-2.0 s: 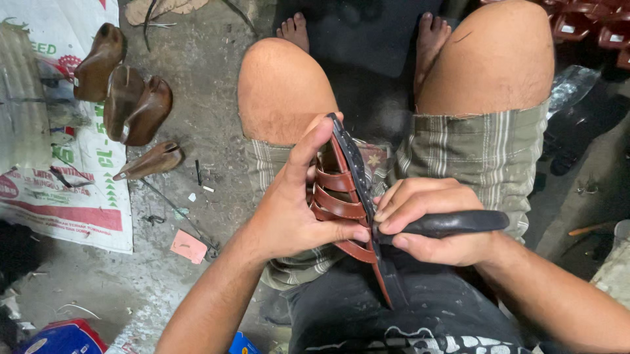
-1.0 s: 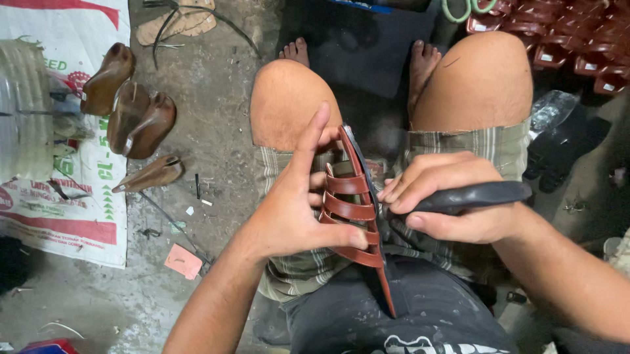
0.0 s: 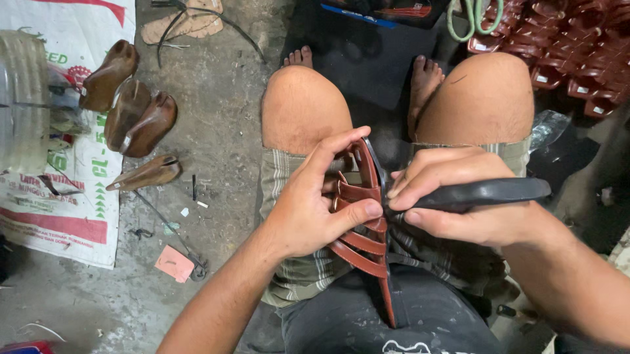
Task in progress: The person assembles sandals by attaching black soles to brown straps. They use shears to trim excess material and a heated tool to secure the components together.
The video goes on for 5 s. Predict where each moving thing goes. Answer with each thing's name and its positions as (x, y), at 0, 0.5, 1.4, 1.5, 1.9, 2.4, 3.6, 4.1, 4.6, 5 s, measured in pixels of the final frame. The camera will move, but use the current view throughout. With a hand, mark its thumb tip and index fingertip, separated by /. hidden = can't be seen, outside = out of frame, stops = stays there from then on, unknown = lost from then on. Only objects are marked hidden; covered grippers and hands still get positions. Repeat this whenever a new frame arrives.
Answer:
brown strappy sandal: (367, 226) (378, 204) (392, 221) (391, 223) (396, 228) (413, 213) (379, 239) (390, 239) (374, 213) (369, 212)
black-handled hammer: (471, 194) (494, 209) (521, 253) (525, 264) (546, 256) (578, 258) (476, 274) (465, 237) (458, 300) (464, 272)
left hand: (376, 209)/(361, 129) (387, 228)/(374, 132) (414, 247)/(407, 176) (413, 250)/(408, 176) (417, 242)/(422, 179) (445, 266)/(458, 140) (404, 285)/(433, 240) (419, 291)/(402, 164) (392, 246)/(327, 150) (382, 272)/(372, 175)
right hand: (414, 217)/(405, 204) (444, 226)/(435, 210) (451, 251)/(447, 243) (451, 251)/(448, 244) (465, 254)/(458, 243) (489, 267)/(482, 254) (438, 290)/(431, 280) (428, 269)/(410, 251) (413, 273)/(424, 248) (423, 282)/(419, 271)

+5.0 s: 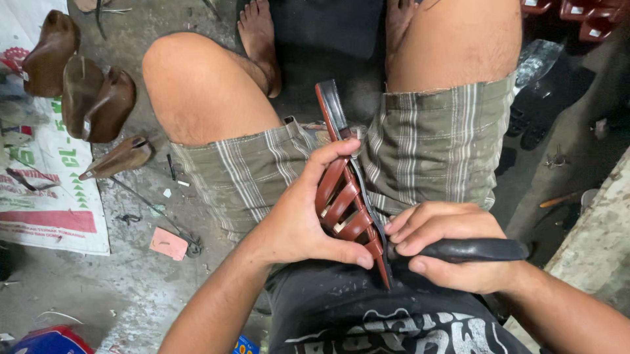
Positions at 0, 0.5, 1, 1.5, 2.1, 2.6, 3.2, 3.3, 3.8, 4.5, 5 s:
brown strappy sandal: (349, 192) (346, 195) (352, 201) (351, 214) (354, 221) (363, 220) (367, 229) (367, 227) (370, 236) (375, 234) (354, 135)
black-handled hammer: (461, 251) (461, 261) (469, 256) (469, 260) (459, 252) (461, 235) (458, 232) (467, 226) (457, 215) (462, 204) (429, 210)
left hand: (367, 260)/(352, 147) (363, 272)/(353, 171) (372, 280)/(366, 181) (369, 280)/(369, 200) (369, 277)/(376, 218) (359, 244)/(352, 149) (365, 253)/(357, 165) (368, 246)/(356, 157) (365, 237)/(365, 163) (370, 218)/(374, 155) (441, 186)/(523, 113)
right hand: (415, 263)/(410, 252) (414, 268)/(408, 260) (421, 276)/(413, 268) (421, 277)/(415, 268) (418, 274)/(410, 264) (432, 267)/(422, 258) (422, 270)/(414, 261) (426, 265)/(416, 257) (418, 253)/(410, 242) (423, 231)/(409, 215) (490, 171)/(481, 131)

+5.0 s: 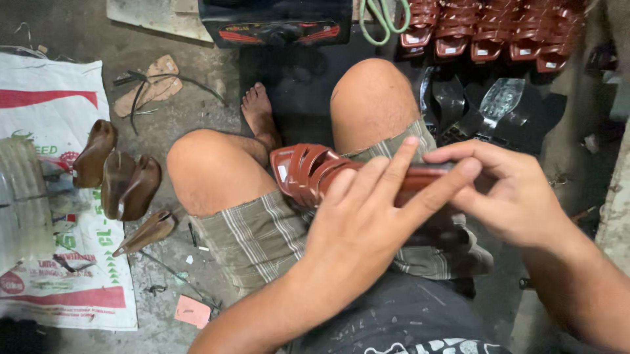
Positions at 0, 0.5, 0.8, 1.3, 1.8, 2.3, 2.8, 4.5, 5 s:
brown strappy sandal: (330, 175) (381, 170) (380, 164) (378, 171) (374, 170) (447, 116) (374, 99) (576, 39) (578, 34)
black-handled hammer: (428, 230) (408, 234) stops
left hand: (406, 211)/(442, 146) (350, 173)/(349, 153) (349, 164)/(347, 142) (351, 163)/(349, 145) (344, 157)/(344, 139) (192, 137)/(173, 118) (177, 158)/(166, 156) unknown
right hand: (459, 191)/(447, 157) (424, 167)/(424, 155) (403, 157)/(406, 161) (424, 167)/(439, 168) (427, 158)/(432, 166) (475, 123)/(471, 137) (407, 111)/(417, 104) (573, 63)/(566, 58) (517, 88)/(511, 89)

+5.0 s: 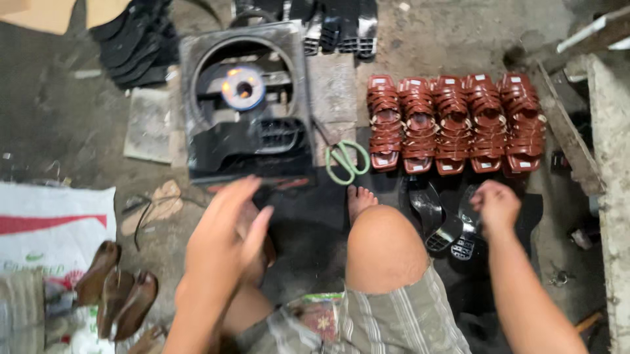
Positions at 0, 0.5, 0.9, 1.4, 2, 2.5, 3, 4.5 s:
green-handled shears: (342, 155) (342, 155) (342, 155) (342, 155) (342, 155) (342, 155) (342, 155) (370, 140)
black rubber sole: (246, 140) (237, 128) (131, 130) (109, 147) (97, 191) (133, 183) (155, 181) (182, 228)
black rubber sole: hidden (276, 135) (276, 135) (205, 134) hidden hidden hidden (148, 192)
left hand: (264, 214)/(250, 185) (256, 154)/(236, 103) (136, 144)/(99, 93) (88, 166)/(35, 119) outside outside outside/(20, 196) (181, 253)/(178, 211)
right hand: (487, 185)/(482, 186) (422, 229)/(422, 223) (376, 168)/(375, 156) (248, 144)/(228, 105) (218, 203)/(207, 173) (230, 178)/(232, 169) (251, 179)/(247, 168) (376, 145)/(382, 150)

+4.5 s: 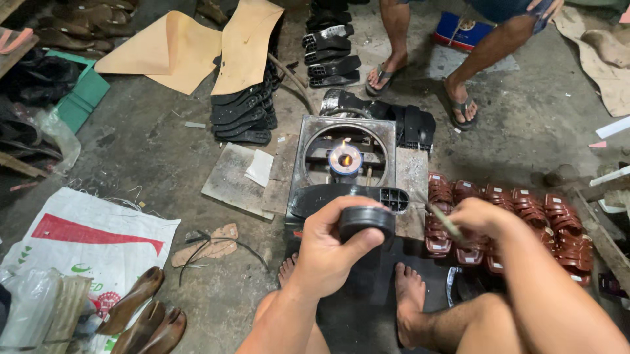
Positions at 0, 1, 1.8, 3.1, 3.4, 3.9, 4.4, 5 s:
green-handled shears: (441, 218) (422, 260) (441, 261) (429, 273) (428, 275) (421, 272) (432, 212) (421, 222)
black rubber sole: (366, 226) (362, 258) (354, 251) (285, 256) (274, 259) (273, 263) (356, 162) (359, 177)
left hand: (383, 237)/(378, 210) (373, 278)/(370, 242) (372, 276)/(370, 241) (367, 295)/(370, 196) (357, 296)/(369, 203) (358, 296)/(368, 202) (296, 179)/(286, 164) (376, 205)/(379, 199)
right hand: (444, 225)/(448, 231) (416, 283)/(426, 237) (446, 285)/(450, 244) (444, 294)/(438, 255) (445, 295)/(437, 261) (436, 289)/(430, 255) (433, 217)/(448, 217) (428, 224)/(435, 218)

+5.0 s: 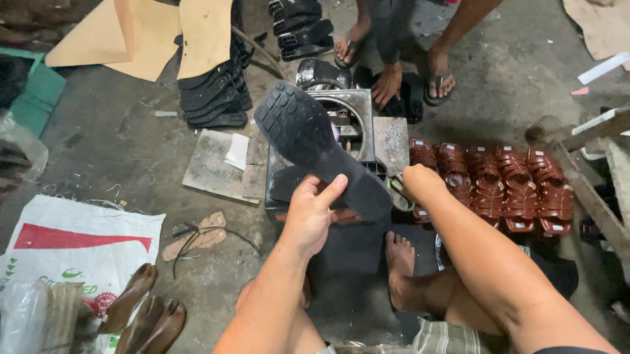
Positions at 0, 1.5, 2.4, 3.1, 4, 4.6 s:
green-handled shears: (399, 189) (410, 170) (395, 230) (414, 200) (407, 195) (407, 195)
black rubber sole: (323, 152) (296, 187) (303, 231) (305, 215) (307, 145) (346, 128)
left hand: (343, 180)/(346, 172) (327, 197)/(326, 186) (342, 229)/(332, 214) (339, 221)/(336, 204) (299, 151)/(310, 149) (311, 153)/(297, 140)
right hand: (406, 190)/(412, 183) (412, 181)/(420, 171) (405, 254)/(406, 215) (409, 208)/(404, 190) (398, 147)/(404, 137) (366, 147)/(379, 122)

